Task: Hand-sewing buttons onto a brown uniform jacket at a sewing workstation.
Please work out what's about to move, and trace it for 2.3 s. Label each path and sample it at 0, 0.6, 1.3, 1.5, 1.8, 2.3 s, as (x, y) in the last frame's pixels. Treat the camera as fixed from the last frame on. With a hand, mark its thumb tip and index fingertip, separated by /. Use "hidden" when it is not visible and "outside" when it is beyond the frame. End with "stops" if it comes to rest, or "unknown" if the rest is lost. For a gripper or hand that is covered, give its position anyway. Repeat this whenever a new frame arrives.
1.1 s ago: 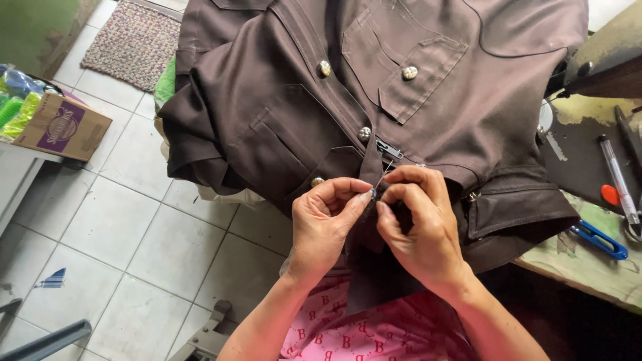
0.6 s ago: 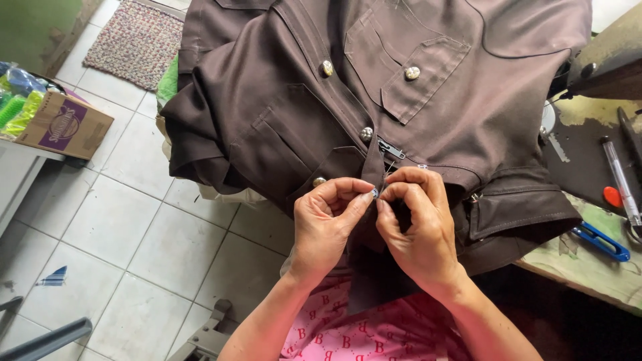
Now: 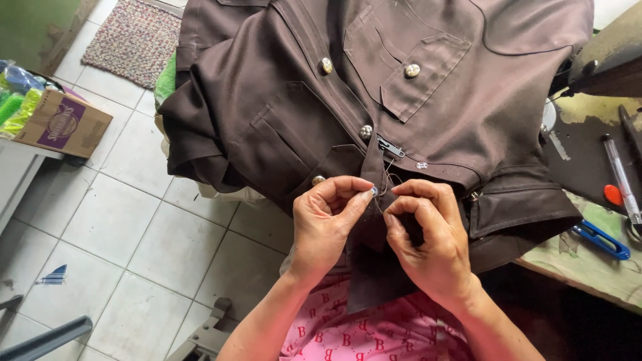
sewing needle with thread: (381, 209) (377, 205) (372, 221) (387, 219) (390, 212) (403, 202)
left hand: (369, 193)/(370, 188) (370, 194)/(371, 191) (379, 203)/(375, 192) stops
right hand: (391, 214)/(392, 211) (383, 212)/(386, 208) (374, 230)/(373, 223) (390, 224)/(397, 215) (397, 212)/(398, 210) (407, 205)/(409, 208)

